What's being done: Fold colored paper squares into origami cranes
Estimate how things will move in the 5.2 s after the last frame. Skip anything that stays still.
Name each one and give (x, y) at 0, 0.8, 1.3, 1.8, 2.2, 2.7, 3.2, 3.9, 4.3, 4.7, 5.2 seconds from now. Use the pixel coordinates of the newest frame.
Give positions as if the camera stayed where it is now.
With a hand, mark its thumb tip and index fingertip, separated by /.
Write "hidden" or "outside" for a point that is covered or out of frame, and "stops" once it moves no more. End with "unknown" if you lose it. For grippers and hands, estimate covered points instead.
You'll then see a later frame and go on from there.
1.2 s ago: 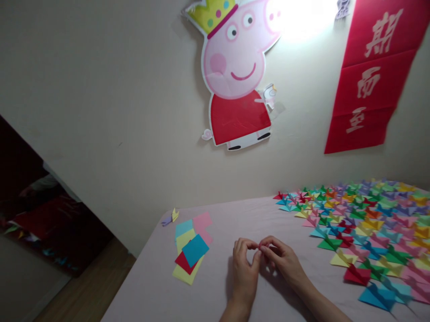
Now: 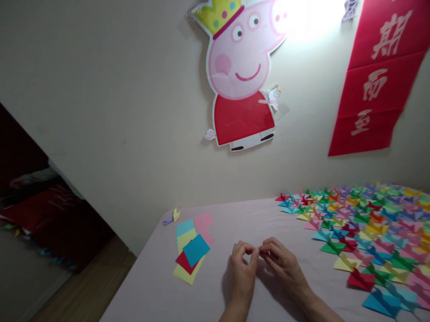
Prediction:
left hand: (255, 250)/(256, 257) (259, 249)/(257, 255) (258, 254)/(260, 257) (263, 256)/(265, 260) (257, 248)/(254, 258) (254, 247)/(250, 257) unknown
right hand: (261, 252)/(260, 257) (262, 251)/(263, 257) (262, 250)/(266, 257) (263, 246)/(265, 253) (263, 248)/(265, 249) (262, 252)/(260, 257) (262, 247)/(264, 252) (260, 248)/(263, 254) (262, 248)/(262, 252) (262, 247)/(263, 245) (260, 249)/(262, 255)

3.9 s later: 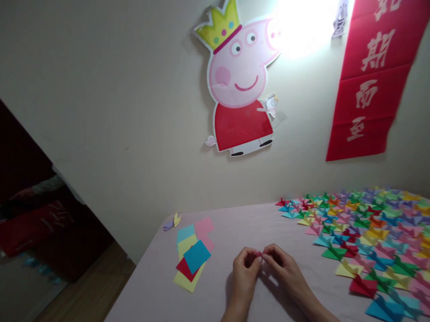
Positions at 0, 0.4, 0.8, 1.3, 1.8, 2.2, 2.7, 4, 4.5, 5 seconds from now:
small pink origami crane: (261, 255) (259, 253) (260, 254) (259, 258) (261, 260) (262, 261) (263, 259) (260, 256) (290, 227) (292, 223)
left hand: (262, 257)/(259, 259) (262, 256)/(258, 260) (262, 255)/(253, 258) (263, 259)/(258, 255) (264, 258)/(262, 269) (266, 263)/(264, 274) (268, 262)/(265, 270) (262, 259)/(265, 260) stops
right hand: (262, 253)/(265, 260) (263, 254)/(264, 258) (263, 252)/(264, 251) (262, 255)/(264, 261) (263, 256)/(264, 261) (263, 256)/(266, 262) (264, 253)/(267, 261) (262, 256)/(263, 261) (289, 224)/(293, 232) unknown

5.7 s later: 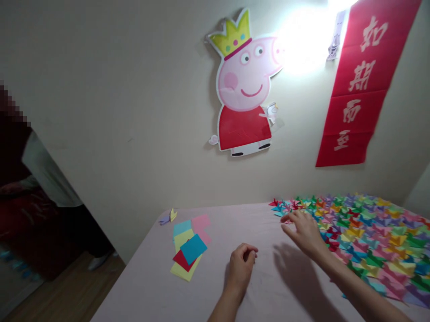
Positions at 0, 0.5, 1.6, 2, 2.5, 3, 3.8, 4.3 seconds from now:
yellow paper square: (183, 240) (183, 240) (183, 240) (184, 236) (174, 214) (269, 284) stops
left hand: (254, 253)/(258, 252) (199, 255)/(205, 246) (183, 256)/(179, 242) (180, 242)/(181, 232) (175, 220)/(177, 223) (251, 291)/(260, 293) (252, 302)/(266, 293) (256, 307)/(268, 289)
right hand: (284, 224)/(283, 223) (260, 277)/(257, 278) (262, 277)/(258, 279) (262, 276)/(258, 278) (261, 273)/(258, 273) (282, 287)/(276, 291) (276, 281)/(276, 283) (274, 278)/(275, 286)

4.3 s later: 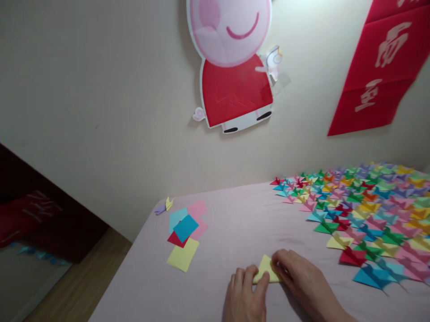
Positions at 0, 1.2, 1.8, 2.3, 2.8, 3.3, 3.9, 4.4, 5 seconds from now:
left hand: (256, 291)/(268, 274) (281, 312)/(274, 279) (281, 314)/(274, 281) (282, 315)/(274, 280) (287, 310)/(274, 278) (285, 310)/(275, 283) (269, 316)/(253, 287) (259, 311)/(252, 258) (283, 311)/(263, 266)
right hand: (275, 264)/(275, 271) (276, 262)/(274, 268) (277, 263)/(275, 269) (277, 262)/(274, 268) (278, 273)/(273, 270) (307, 274)/(291, 257) (285, 275)/(274, 265) (279, 277)/(266, 271) (274, 260)/(269, 262)

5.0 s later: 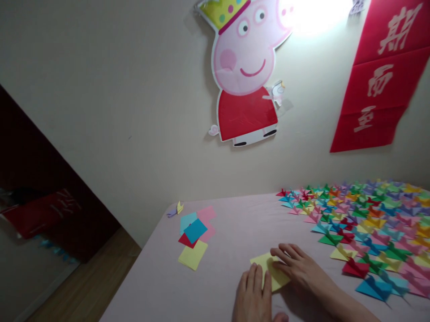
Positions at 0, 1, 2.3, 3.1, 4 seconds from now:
left hand: (287, 318)/(268, 272) (265, 296)/(264, 271) (272, 296)/(268, 276) (254, 297)/(251, 283) (280, 303)/(272, 275)
right hand: (279, 266)/(274, 268) (271, 258)/(268, 259) (274, 269)/(267, 262) (294, 269)/(277, 257) (281, 272)/(278, 279)

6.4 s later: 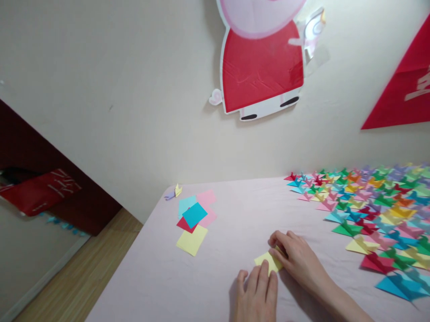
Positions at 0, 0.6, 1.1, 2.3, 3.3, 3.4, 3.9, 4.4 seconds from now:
left hand: (295, 317)/(273, 272) (297, 315)/(274, 271) (294, 321)/(272, 276) (269, 279)/(275, 278) (289, 314)/(270, 266) stops
right hand: (275, 248)/(272, 248) (280, 263)/(271, 247) (292, 266)/(272, 243) (296, 297)/(273, 276) (274, 248)/(273, 253) stops

